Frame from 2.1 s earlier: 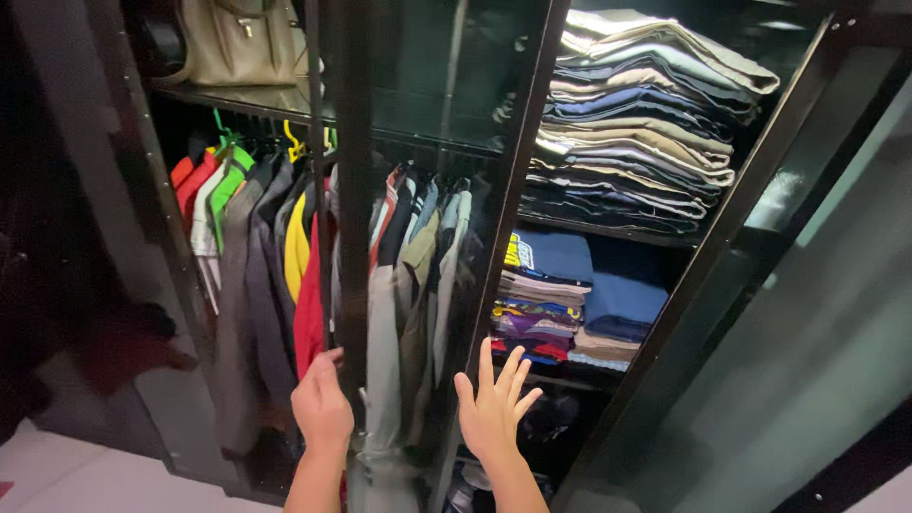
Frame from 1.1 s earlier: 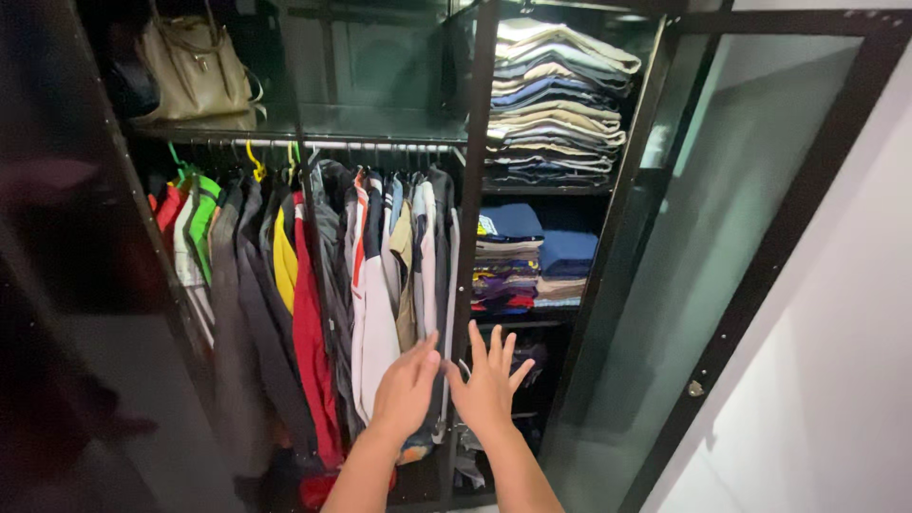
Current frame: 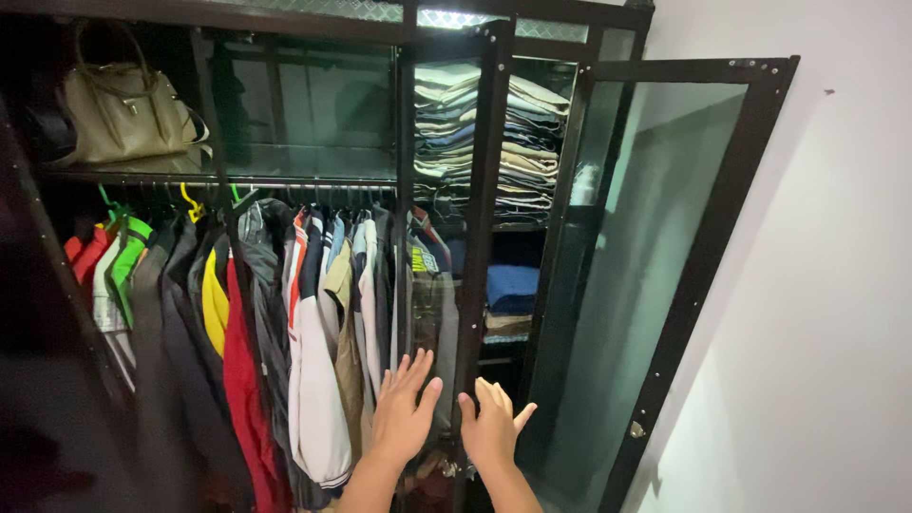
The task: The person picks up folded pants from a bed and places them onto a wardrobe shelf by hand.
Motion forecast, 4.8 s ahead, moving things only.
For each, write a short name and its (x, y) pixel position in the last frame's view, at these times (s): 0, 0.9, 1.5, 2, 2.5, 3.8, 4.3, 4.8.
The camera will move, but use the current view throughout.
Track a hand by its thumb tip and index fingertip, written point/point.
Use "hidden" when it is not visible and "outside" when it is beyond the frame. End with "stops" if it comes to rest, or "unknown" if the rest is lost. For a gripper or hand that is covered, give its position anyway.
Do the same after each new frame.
black-framed glass wardrobe door: (446, 285) (440, 280) (442, 269) (472, 293) (472, 293) hidden hidden hidden
left hand: (436, 382)/(429, 352) (449, 353)/(434, 321) (451, 320)/(425, 282) (443, 359)/(433, 319) (211, 450)/(184, 382) unknown
right hand: (464, 398)/(478, 382) (456, 373)/(474, 342) (463, 340)/(480, 304) (463, 326)/(495, 282) (312, 381)/(351, 318) unknown

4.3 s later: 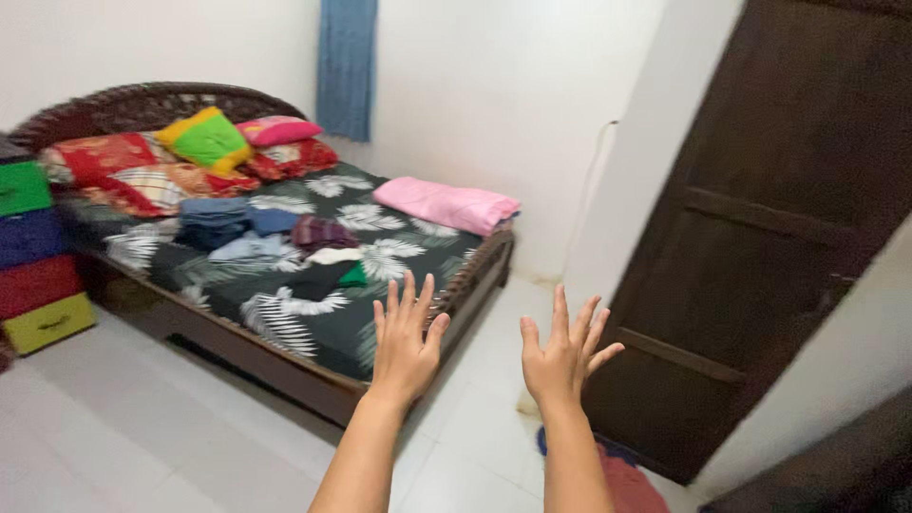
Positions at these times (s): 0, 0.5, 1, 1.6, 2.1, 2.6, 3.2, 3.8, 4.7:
left hand: (445, 319)/(429, 277) (245, 314)/(227, 285) (201, 315)/(185, 293) (217, 242)/(196, 226) (189, 232)/(166, 216) (114, 210)/(92, 192) (127, 215)/(113, 201) (156, 179)/(142, 168) (157, 169)/(150, 160)
right hand: (523, 323)/(558, 289) (367, 321)/(393, 291) (308, 312)/(331, 285) (303, 243)/(320, 222) (266, 230)/(282, 208) (200, 208)/(217, 188) (209, 216)/(226, 200) (225, 184)/(242, 170) (226, 182)/(243, 170)

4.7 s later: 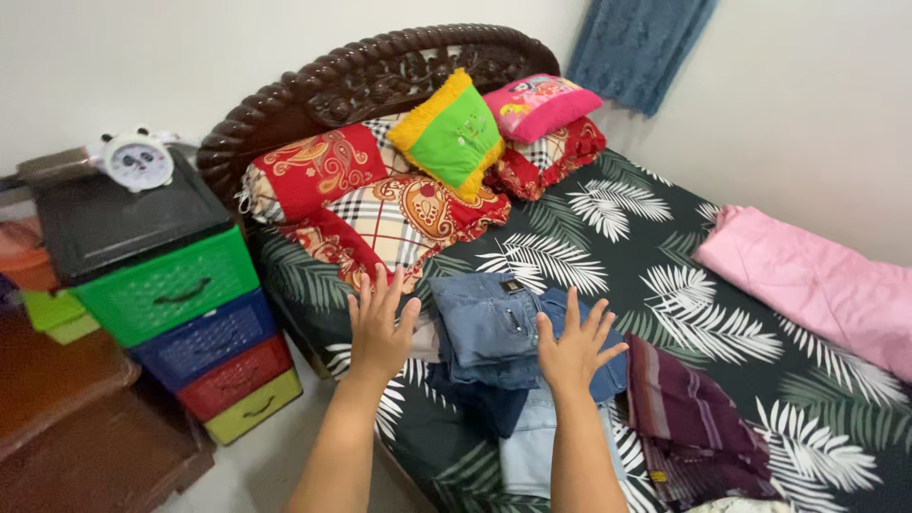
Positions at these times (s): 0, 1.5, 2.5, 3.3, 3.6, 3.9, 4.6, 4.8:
left hand: (416, 304)/(399, 267) (442, 309)/(437, 293) (452, 292)/(454, 284) (465, 341)/(467, 319) stops
right hand: (538, 318)/(576, 289) (532, 355)/(560, 350) (534, 335)/(546, 341) (557, 357)/(571, 374) (544, 361)/(556, 380) (527, 336)/(539, 335) (526, 369)/(540, 392) (522, 368)/(521, 390)

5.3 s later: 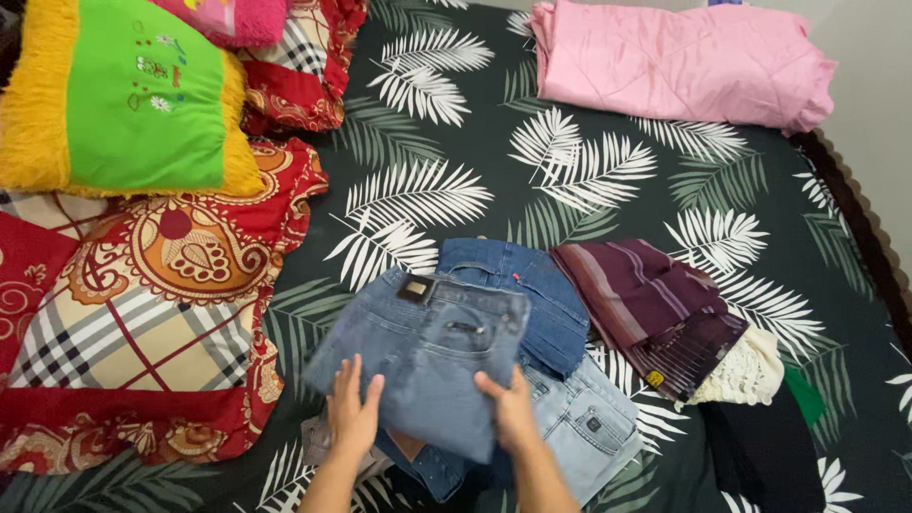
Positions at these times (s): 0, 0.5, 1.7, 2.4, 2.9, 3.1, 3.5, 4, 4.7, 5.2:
folded medium-blue jeans with black patch: (425, 359) (479, 370) (473, 377) (474, 376) (478, 383) (473, 382) (453, 373) (461, 372) (474, 374) (571, 349)
left hand: (381, 378)/(355, 354) (452, 409)/(435, 366) (408, 399)/(368, 380) (403, 395)/(374, 374) (384, 379)/(377, 382) (375, 400)/(377, 395) (422, 407)/(439, 399) (401, 393)/(413, 384) (427, 383)/(420, 368) (491, 306)/(497, 280)
right hand: (478, 378)/(487, 359) (514, 389)/(542, 366) (558, 395)/(559, 398) (555, 398)/(543, 408) (581, 405)/(545, 403) (577, 411)/(539, 407) (554, 405)/(521, 402) (597, 457)/(543, 424) (535, 419)/(535, 407) (658, 412)/(665, 383)

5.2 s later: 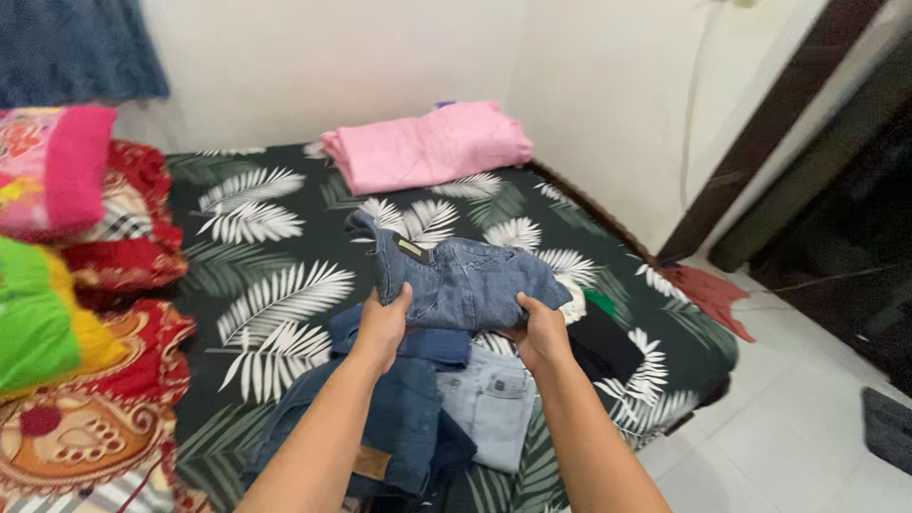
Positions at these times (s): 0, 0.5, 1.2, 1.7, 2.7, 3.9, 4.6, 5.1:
folded medium-blue jeans with black patch: (463, 285) (628, 283) outside outside outside outside outside outside
left hand: (407, 285)/(402, 275) (571, 272)/(566, 266) outside outside outside outside outside outside
right hand: (522, 293)/(519, 281) (701, 312)/(701, 297) outside outside outside outside outside outside

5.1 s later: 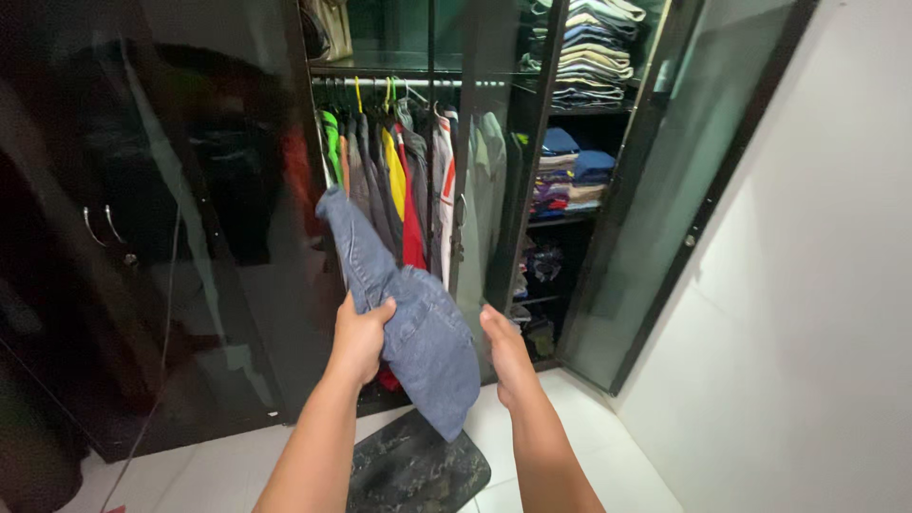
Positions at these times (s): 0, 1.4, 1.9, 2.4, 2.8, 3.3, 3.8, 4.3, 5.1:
folded medium-blue jeans with black patch: (405, 321) (381, 214) (382, 210) (400, 183) (438, 170) (453, 152) (461, 106) (459, 94) (435, 80)
black-framed glass wardrobe door: (493, 178) (493, 178) (491, 157) (501, 156) (530, 146) (553, 120) stops
left hand: (391, 302)/(384, 279) (366, 194)/(368, 179) (369, 188)/(370, 172) (381, 166)/(379, 149) (419, 152)/(419, 133) (424, 133)/(419, 108) (431, 126)/(410, 82) (428, 75)/(406, 48) (405, 75)/(409, 58)
right hand: (485, 316)/(486, 309) (427, 190)/(429, 188) (422, 185)/(435, 184) (448, 188)/(442, 191) (483, 198)/(472, 201) (493, 174)/(488, 172) (503, 117)/(501, 114) (505, 80)/(499, 85) (459, 67)/(482, 39)

